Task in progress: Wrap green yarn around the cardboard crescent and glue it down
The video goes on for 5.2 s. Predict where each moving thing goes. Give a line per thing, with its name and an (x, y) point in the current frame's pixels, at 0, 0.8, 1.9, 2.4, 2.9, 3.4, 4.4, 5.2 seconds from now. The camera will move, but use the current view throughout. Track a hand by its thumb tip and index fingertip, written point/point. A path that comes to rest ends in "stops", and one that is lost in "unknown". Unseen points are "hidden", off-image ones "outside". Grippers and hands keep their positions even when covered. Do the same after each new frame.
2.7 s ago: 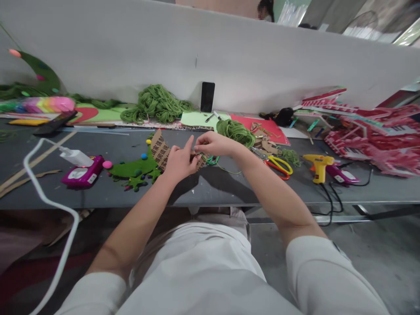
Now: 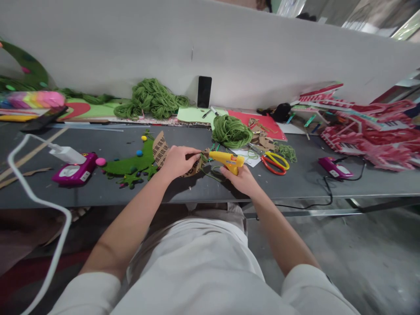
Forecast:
yellow hot glue gun: (228, 162) (229, 164) (232, 161) (305, 157) (321, 159) (332, 165) (335, 160) (321, 162)
right hand: (221, 168)/(222, 171) (222, 170)/(219, 170) (224, 167)/(225, 172) (290, 161)/(292, 162) (309, 162)/(315, 166) (323, 163)/(323, 171) (325, 162)/(323, 165) (239, 172)/(237, 168)

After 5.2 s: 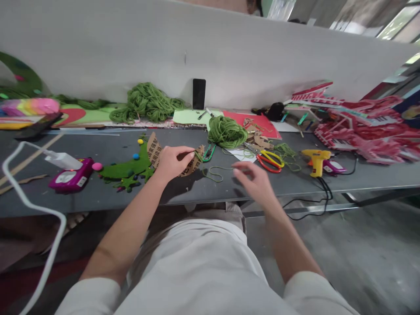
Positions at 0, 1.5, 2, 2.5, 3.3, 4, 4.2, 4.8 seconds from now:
printed cardboard crescent: (171, 164) (160, 184) (169, 186) (173, 188) (162, 185) (160, 186) (163, 187) (171, 192)
green yarn strand: (200, 160) (200, 171) (199, 173) (200, 181) (193, 175) (196, 170) (198, 172) (201, 178)
left hand: (193, 155)/(196, 153) (182, 169)/(183, 165) (181, 179)/(185, 165) (193, 189)/(197, 189) (183, 184)/(189, 186) (183, 174)/(187, 172) (182, 173)/(186, 172) (180, 178)/(182, 178)
right hand: (235, 172)/(233, 168) (203, 171)/(204, 178) (201, 175)/(204, 181) (200, 187)/(206, 180) (192, 173)/(201, 173) (200, 172)/(207, 177) (204, 176)/(208, 181) (204, 181)/(212, 184)

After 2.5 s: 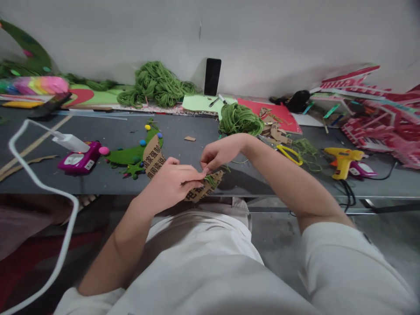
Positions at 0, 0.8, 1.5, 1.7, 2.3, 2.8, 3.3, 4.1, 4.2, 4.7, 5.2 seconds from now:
printed cardboard crescent: (178, 179) (167, 175) (165, 177) (168, 178) (176, 184) (177, 186) (170, 182) (161, 176) (162, 177) (171, 179) (179, 187)
green yarn strand: (207, 174) (201, 167) (204, 162) (206, 164) (210, 172) (205, 174) (203, 173) (202, 161) (203, 161) (211, 164) (212, 168)
left hand: (200, 182)/(204, 182) (189, 175)/(196, 177) (190, 165)/(194, 163) (189, 164)/(193, 163) (187, 170)/(189, 170) (195, 180)/(198, 183) (191, 179)/(198, 183) (187, 164)/(192, 163) (186, 163)/(191, 162) (186, 163)/(188, 162) (192, 174)/(198, 172)
right hand: (207, 180)/(214, 173) (199, 164)/(210, 165) (209, 165)/(217, 171) (213, 169)/(217, 175) (213, 176)/(221, 179) (203, 175)/(216, 171) (205, 169)/(211, 171) (207, 163)/(218, 167) (209, 164)/(220, 169) (214, 168)/(220, 174) (213, 172)/(217, 175)

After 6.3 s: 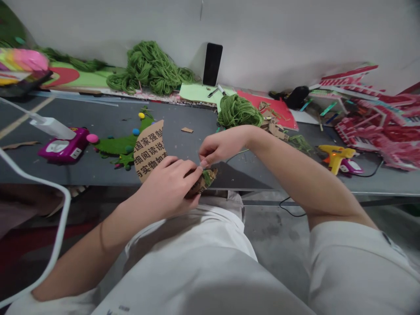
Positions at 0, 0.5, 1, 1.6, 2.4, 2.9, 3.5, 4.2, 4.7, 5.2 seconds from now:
printed cardboard crescent: (168, 175) (169, 175) (165, 173) (163, 173) (184, 180) (186, 184) (170, 176) (172, 173) (171, 172) (183, 176)
green yarn strand: (204, 169) (202, 167) (199, 164) (207, 159) (219, 169) (213, 180) (208, 166) (216, 167) (215, 169) (218, 173)
left hand: (196, 190)/(203, 175) (196, 192)/(199, 184) (197, 184)/(195, 180) (198, 177)/(193, 168) (201, 191)/(203, 173) (207, 206)/(209, 196) (202, 186)/(200, 180) (201, 178)/(199, 167) (200, 179)/(198, 165) (199, 184)/(200, 168)
right hand: (204, 169)/(212, 168) (199, 166)/(210, 166) (201, 160)/(205, 162) (213, 165)/(216, 168) (221, 175)/(221, 179) (213, 182)/(221, 179) (214, 164)/(219, 168) (224, 172)/(234, 177) (223, 175)/(231, 180) (224, 180)/(230, 184)

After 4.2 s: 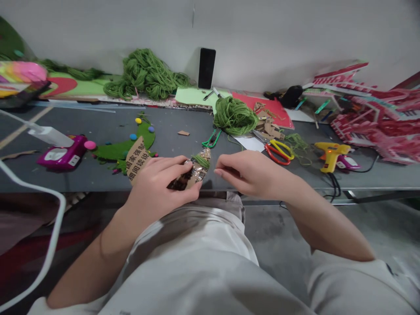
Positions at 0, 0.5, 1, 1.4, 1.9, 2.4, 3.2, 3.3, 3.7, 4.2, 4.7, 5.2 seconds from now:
printed cardboard crescent: (167, 176) (167, 176) (179, 179) (187, 193) (177, 186) (172, 181) (170, 176) (170, 175) (174, 177) (187, 192) (178, 191) (170, 186)
green yarn strand: (211, 169) (210, 170) (213, 175) (211, 180) (210, 177) (210, 170) (212, 168) (213, 169) (213, 173) (206, 175) (204, 182) (202, 177)
left hand: (196, 180)/(194, 169) (195, 181)/(194, 167) (195, 186)/(195, 170) (196, 209)/(207, 193) (200, 206)/(201, 196) (198, 194)/(196, 185) (194, 184)/(193, 169) (193, 184)/(192, 170) (191, 186)/(193, 169) (193, 205)/(201, 186) (194, 210)/(201, 200) (197, 199)/(195, 201)
right hand: (219, 173)/(229, 177) (218, 176)/(226, 181) (219, 181)/(226, 185) (211, 181)/(217, 181) (212, 173)/(222, 173) (216, 166)/(221, 171) (223, 173)/(224, 180) (223, 175)/(225, 180) (222, 180)/(224, 184) (217, 185)/(215, 186) (204, 183)/(213, 181) (206, 174)/(211, 178)

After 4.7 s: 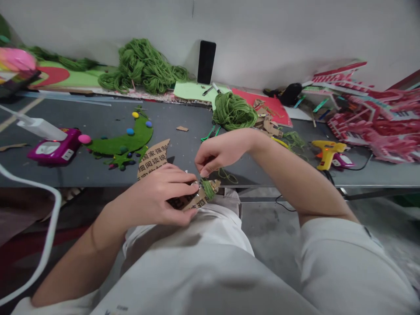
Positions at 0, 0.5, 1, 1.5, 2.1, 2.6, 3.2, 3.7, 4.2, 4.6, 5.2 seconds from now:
printed cardboard crescent: (177, 186) (169, 181) (162, 173) (167, 168) (176, 177) (184, 197) (174, 191) (164, 179) (168, 180) (175, 186) (178, 195)
green yarn strand: (203, 179) (201, 174) (204, 160) (214, 162) (217, 172) (207, 186) (204, 181) (205, 168) (209, 176) (210, 182) (203, 185)
left hand: (193, 206)/(200, 196) (196, 195)/(194, 197) (195, 176)/(192, 174) (194, 176)/(192, 165) (189, 185)/(192, 162) (190, 214)/(206, 194) (194, 208)/(201, 197) (192, 190)/(195, 177) (190, 189)/(192, 174) (188, 195)/(193, 175) (197, 212)/(203, 197)
right hand: (203, 179)/(213, 177) (205, 170)/(210, 174) (215, 160)/(218, 164) (223, 166)/(226, 173) (225, 178)/(230, 183) (206, 186)/(207, 187) (208, 174)/(212, 180) (212, 171)/(217, 176) (218, 182)/(225, 189) (215, 189)/(217, 193) (204, 182)/(208, 184)

